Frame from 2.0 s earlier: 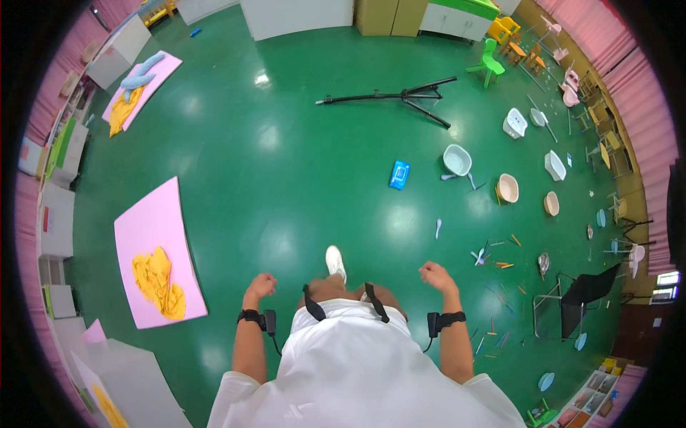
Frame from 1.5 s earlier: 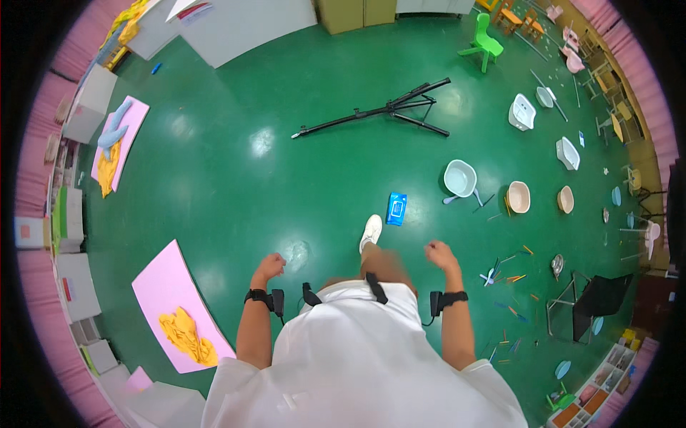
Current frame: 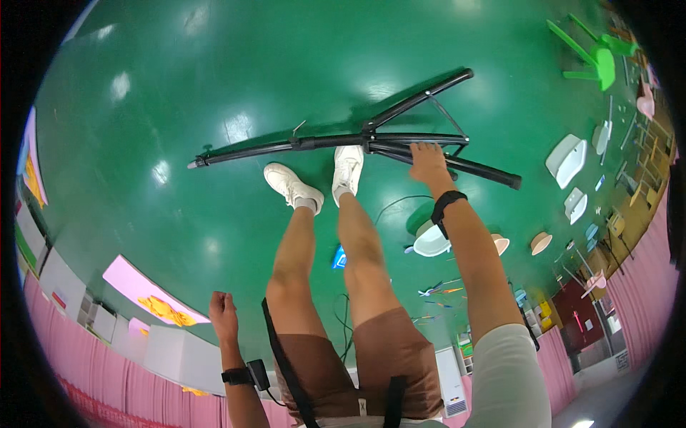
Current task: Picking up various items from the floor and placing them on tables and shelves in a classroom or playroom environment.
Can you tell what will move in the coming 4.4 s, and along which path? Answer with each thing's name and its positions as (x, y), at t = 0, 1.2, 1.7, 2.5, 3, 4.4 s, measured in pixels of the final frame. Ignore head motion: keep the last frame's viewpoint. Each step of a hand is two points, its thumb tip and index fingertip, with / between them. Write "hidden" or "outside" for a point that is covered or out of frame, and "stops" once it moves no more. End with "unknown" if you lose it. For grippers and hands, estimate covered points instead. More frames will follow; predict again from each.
black tripod stand: (348, 140) (270, 393) outside hidden (636, 338) (626, 321)
right hand: (413, 161)/(413, 142) (459, 404)/(477, 404) (491, 418)/(506, 413) (562, 379)/(571, 375) (563, 361)/(569, 358) (558, 334)/(558, 335)

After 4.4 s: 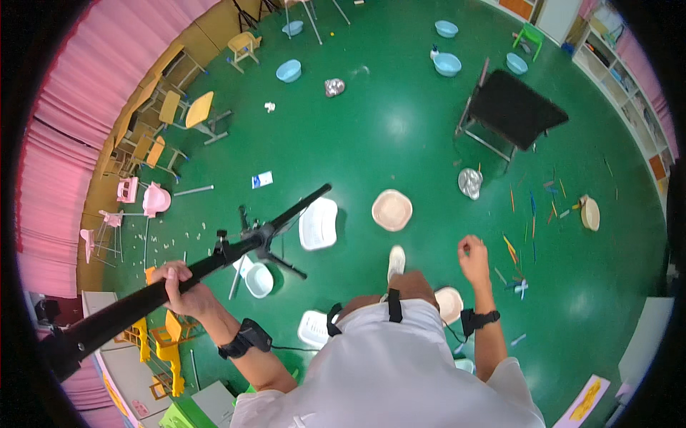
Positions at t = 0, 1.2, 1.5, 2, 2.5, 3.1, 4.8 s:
black tripod stand: (230, 254) (219, 30) (220, 18) (205, 9) (192, 16) (176, 25) (199, 0)
left hand: (168, 272)/(170, 276) (180, 68)/(180, 69) (183, 43)/(184, 44) (188, 30)/(187, 32) (175, 28)/(175, 30) (159, 32)/(158, 34) (205, 10)/(204, 10)
right hand: (461, 245)/(462, 244) (329, 37)/(329, 36) (301, 13)/(303, 12) (253, 9)/(254, 9) (228, 15)/(229, 14) (197, 21)/(198, 20) (212, 3)/(213, 3)

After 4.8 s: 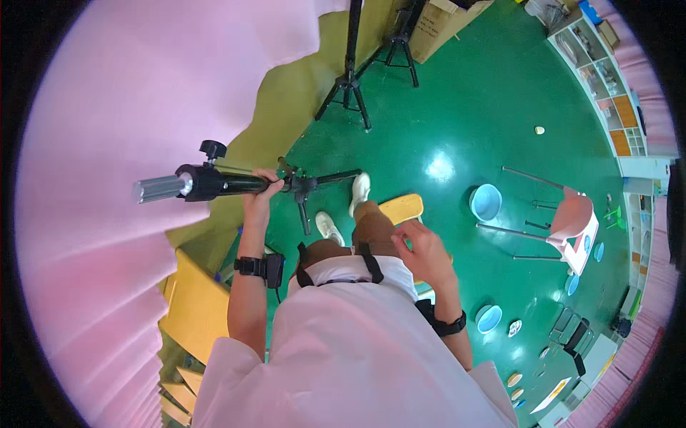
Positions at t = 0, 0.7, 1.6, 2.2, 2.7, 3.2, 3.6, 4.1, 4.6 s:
black tripod stand: (268, 185) (297, 166) (284, 164) (275, 159) (272, 161) (250, 159) stops
left hand: (282, 182)/(271, 178) (320, 140)/(315, 131) (290, 128)/(281, 129) (277, 128)/(267, 129) (274, 140)/(264, 143) (328, 155)/(325, 158) (370, 119)/(366, 122) (441, 98)/(439, 99) (499, 90)/(496, 90)
right hand: (399, 238)/(403, 236) (446, 109)/(449, 110) (452, 86)/(455, 87) (453, 92)/(455, 92) (441, 107)/(446, 108) (454, 172)/(456, 175) (484, 213)/(481, 215) (519, 206)/(515, 210) (551, 178)/(549, 182)

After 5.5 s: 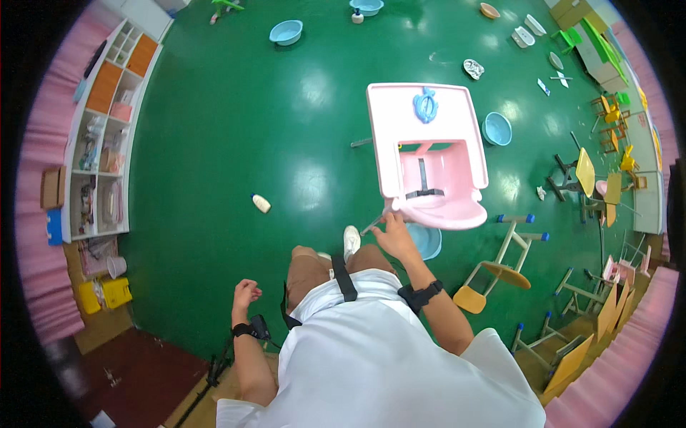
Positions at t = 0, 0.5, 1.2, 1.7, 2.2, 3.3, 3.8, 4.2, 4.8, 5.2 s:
blue fish-shaped bath thermometer: (426, 106) (426, 106) (431, 109) (402, 76) outside (133, 36) (107, 66) (94, 101) (90, 135) hidden
left hand: (255, 280)/(256, 282) (225, 185)/(226, 187) (229, 99)/(229, 103) (218, 98)/(219, 102) (201, 83)/(201, 87) (129, 52)/(133, 52) (107, 77)/(109, 78) (95, 110)/(97, 110) (92, 141)/(94, 142) (98, 151)/(100, 149)
right hand: (374, 226)/(383, 217) (374, 151)/(390, 151) (419, 118)/(441, 119) (395, 83)/(419, 92) (315, 5)/(331, 2) (140, 32)/(136, 33) (113, 62)/(107, 66) (98, 91)/(94, 94) (88, 107)/(84, 109) (90, 107)/(85, 109)

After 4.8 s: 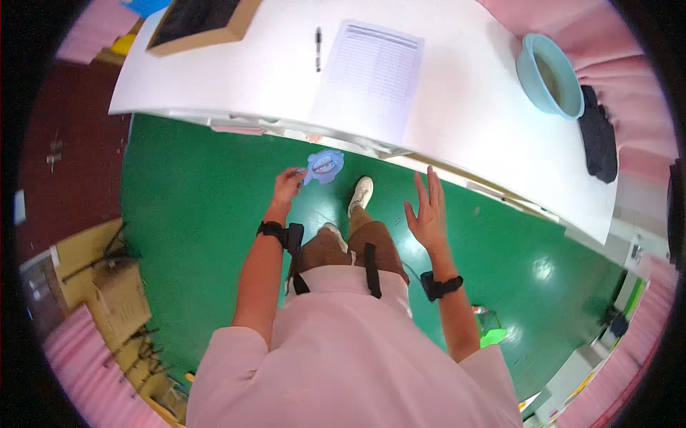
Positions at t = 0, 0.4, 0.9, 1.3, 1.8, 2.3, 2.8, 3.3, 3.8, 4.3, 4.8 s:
left hand: (306, 169)/(306, 168) (312, 132)/(314, 139) (309, 120)/(310, 128) (298, 170)/(296, 171) (375, 258)/(373, 255) (364, 335)/(364, 331) (365, 382)/(366, 379) (348, 415)/(348, 413) (347, 427)/(347, 426) outside outside
right hand: (410, 201)/(421, 174) (415, 189)/(432, 159) (401, 202)/(427, 179) (340, 313)/(341, 312) (273, 352)/(272, 349) (266, 377)/(266, 374) (273, 407)/(272, 403) (270, 422)/(269, 420) outside outside outside

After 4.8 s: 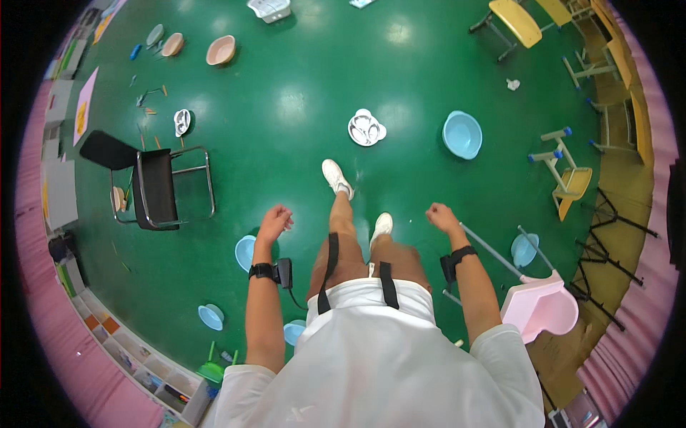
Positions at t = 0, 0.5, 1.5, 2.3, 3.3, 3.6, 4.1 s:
steel divided plate: (366, 128) (366, 128) (404, 134) (306, 12) (210, 12) outside outside
left hand: (290, 211)/(290, 213) (302, 148)/(302, 152) (278, 186)/(278, 191) (189, 129)/(192, 131) (171, 116)/(173, 118) (189, 118)/(192, 119) (198, 128)/(200, 130)
right hand: (430, 213)/(432, 216) (382, 161)/(382, 163) (418, 138)/(423, 140) (322, 9)/(325, 7) (210, 4)/(214, 1) outside outside

